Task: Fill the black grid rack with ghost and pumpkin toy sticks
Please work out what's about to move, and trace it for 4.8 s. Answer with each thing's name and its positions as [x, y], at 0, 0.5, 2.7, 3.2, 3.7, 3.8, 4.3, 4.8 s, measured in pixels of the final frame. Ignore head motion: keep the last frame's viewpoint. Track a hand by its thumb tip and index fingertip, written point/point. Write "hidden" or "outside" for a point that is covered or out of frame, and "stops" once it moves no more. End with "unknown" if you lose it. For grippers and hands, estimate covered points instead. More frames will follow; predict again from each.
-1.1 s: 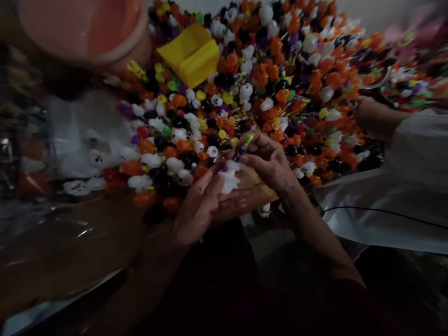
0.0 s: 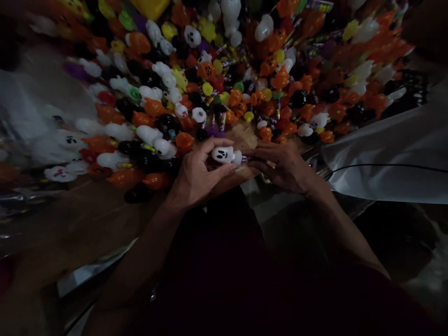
white ghost stick with purple collar: [227, 156] [225, 150] [183, 133] stops
black ghost stick with orange collar: hidden hidden [301, 101] [195, 180] [200, 171] [200, 171] [203, 178] [168, 202]
left hand: [237, 167]/[233, 144] [150, 161]/[143, 129] unknown
right hand: [245, 164]/[237, 163] [221, 165]/[220, 161] [296, 104]/[304, 88] [194, 180]/[196, 168] [262, 136]/[255, 131] [280, 123]/[276, 120] [278, 107]/[281, 109] [245, 124]/[241, 130]

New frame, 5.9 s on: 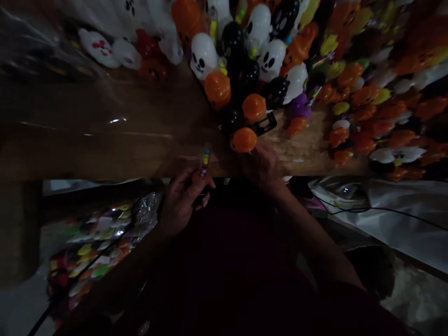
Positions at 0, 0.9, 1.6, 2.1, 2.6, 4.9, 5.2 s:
black ghost stick with orange collar: [202, 182] [229, 201] [291, 134] [306, 143] [321, 144] [271, 133] [271, 133]
white ghost stick with orange collar: hidden hidden hidden hidden hidden outside [336, 175]
left hand: [205, 176]/[206, 172] [236, 198]/[227, 175] [241, 148]/[227, 148] unknown
right hand: [238, 148]/[235, 151] [255, 191]/[241, 178] [280, 161]/[277, 166] [282, 166]/[265, 165] [281, 152]/[268, 153] [411, 177]/[396, 146] [376, 190]/[342, 151]

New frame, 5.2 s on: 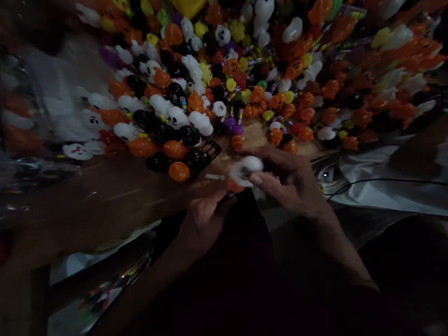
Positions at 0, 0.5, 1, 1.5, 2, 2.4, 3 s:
white ghost stick with orange collar: [244, 173] [242, 159] [217, 150] [211, 148] stops
orange pumpkin stick with purple collar: [238, 140] [238, 140] [238, 140] [238, 140] [237, 146] [226, 135] [245, 129]
left hand: [236, 197]/[239, 194] [227, 197]/[230, 187] [203, 156]/[215, 134] [218, 153]/[215, 126] [220, 147]/[218, 128] [213, 147]/[214, 135] [208, 149]/[213, 134]
right hand: [245, 176]/[235, 155] [231, 178]/[227, 177] [214, 157]/[209, 158] [212, 161]/[211, 163] [236, 126]/[237, 129] [236, 146]/[241, 147] [227, 143]/[228, 148]

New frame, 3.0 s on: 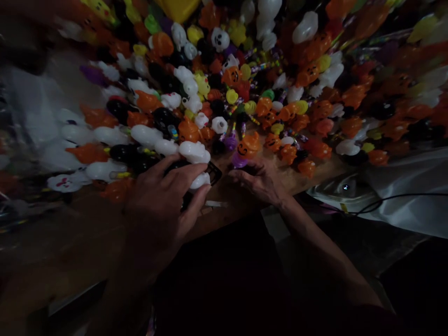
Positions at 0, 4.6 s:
orange pumpkin stick with purple collar: [247, 147] [240, 178]
left hand: [202, 184]/[207, 164] [67, 300]/[88, 292]
right hand: [226, 170]/[228, 172] [136, 294]/[123, 293]

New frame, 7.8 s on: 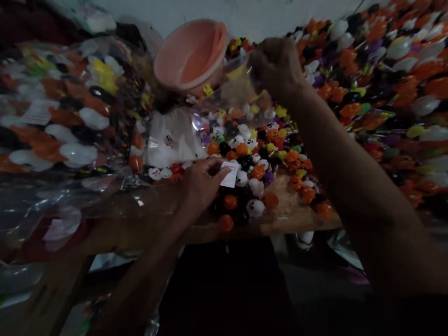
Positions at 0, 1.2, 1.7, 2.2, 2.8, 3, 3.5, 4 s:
clear plastic bag: [234, 93] [67, 154] hidden outside outside [164, 307] [126, 330] [105, 308]
left hand: [226, 170]/[226, 168] outside unknown

